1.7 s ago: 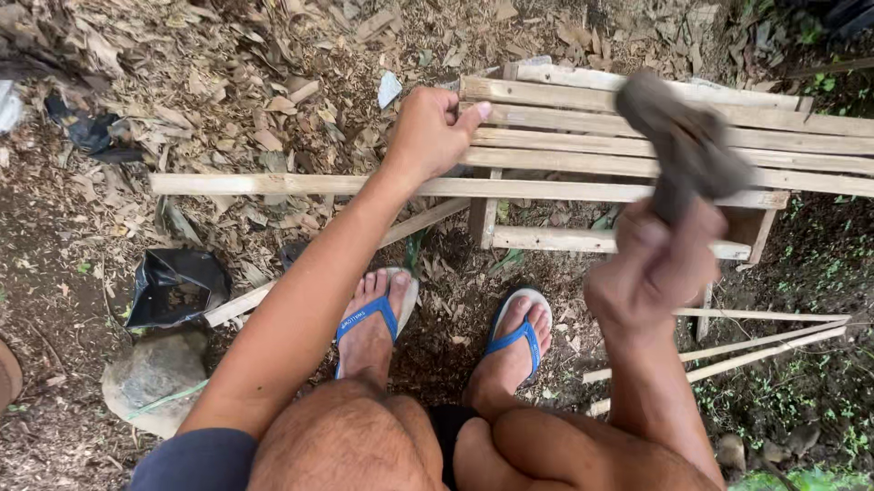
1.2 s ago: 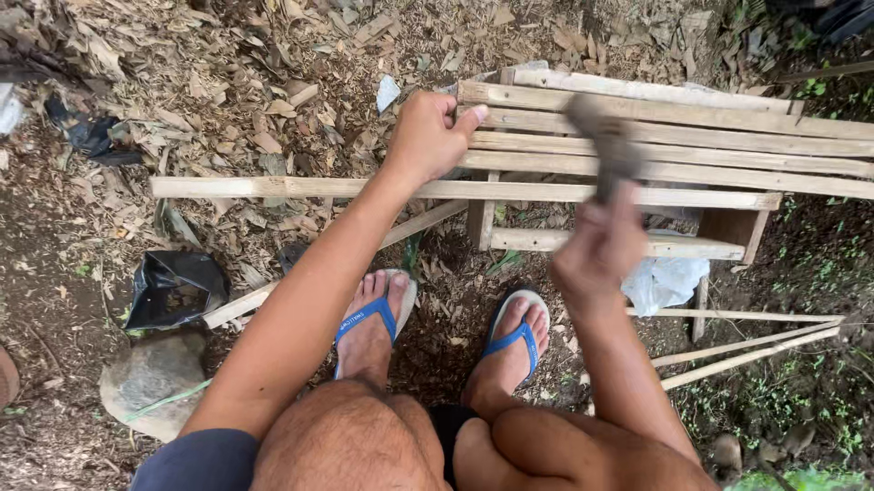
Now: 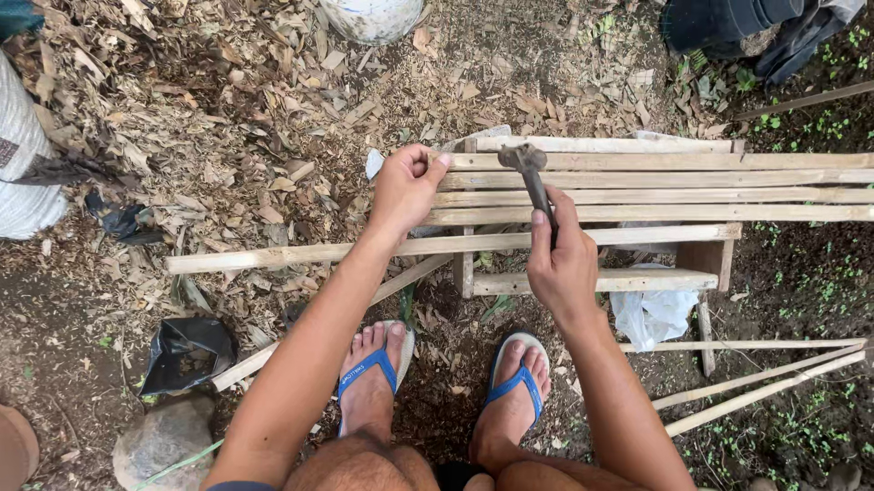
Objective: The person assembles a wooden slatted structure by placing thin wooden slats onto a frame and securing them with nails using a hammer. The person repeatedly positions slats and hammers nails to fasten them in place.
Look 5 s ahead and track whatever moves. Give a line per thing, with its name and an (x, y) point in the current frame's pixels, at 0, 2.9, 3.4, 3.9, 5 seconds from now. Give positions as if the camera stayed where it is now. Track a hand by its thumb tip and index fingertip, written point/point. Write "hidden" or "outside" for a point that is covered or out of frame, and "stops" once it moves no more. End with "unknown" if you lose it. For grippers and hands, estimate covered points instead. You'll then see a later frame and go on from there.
hammer: (533, 184) hidden hidden (563, 178) (477, 336)
thin wooden slat: (662, 162) hidden hidden hidden (701, 160)

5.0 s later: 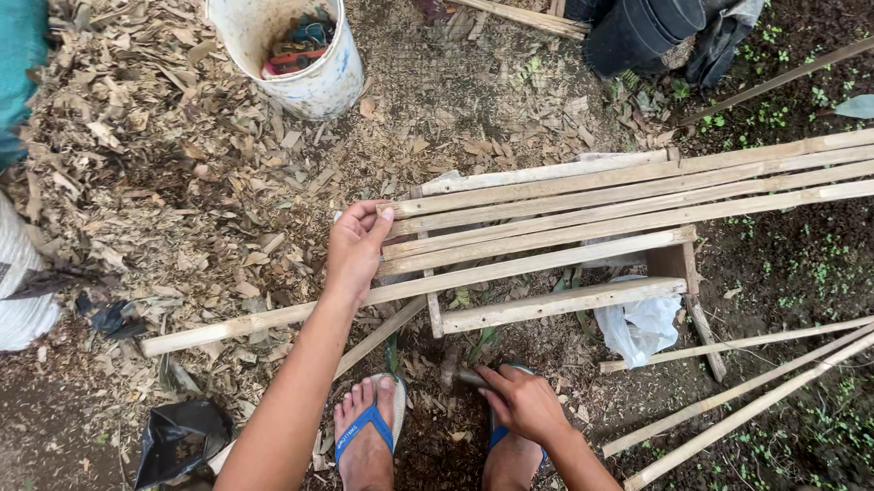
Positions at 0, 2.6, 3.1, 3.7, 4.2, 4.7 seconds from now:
thin wooden slat: (635, 173) hidden hidden (595, 182) (621, 174) (601, 182)

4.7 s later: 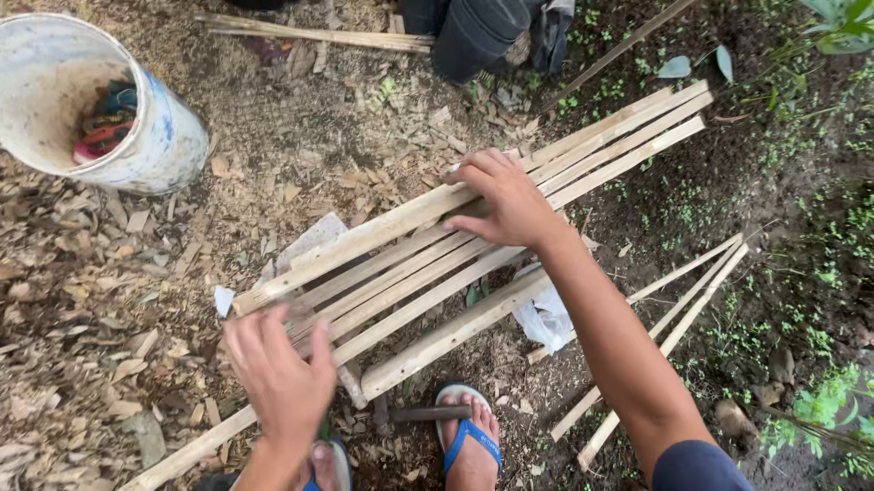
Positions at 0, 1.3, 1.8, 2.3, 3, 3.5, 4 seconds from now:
thin wooden slat: (462, 195) (477, 183) (508, 134) (553, 122) (461, 169) (479, 188) (492, 211)
left hand: (325, 320)/(290, 309) (461, 329)/(467, 270) (458, 332)/(465, 270) (460, 359)/(471, 281) (452, 353)/(460, 267) (463, 369)/(460, 260) (509, 344)/(520, 246)
right hand: (443, 229)/(450, 186) (471, 202)/(470, 175) (502, 162)/(499, 140) (534, 142)/(526, 133) (456, 177)/(451, 139) (535, 208)/(558, 195) (540, 210)/(563, 195)

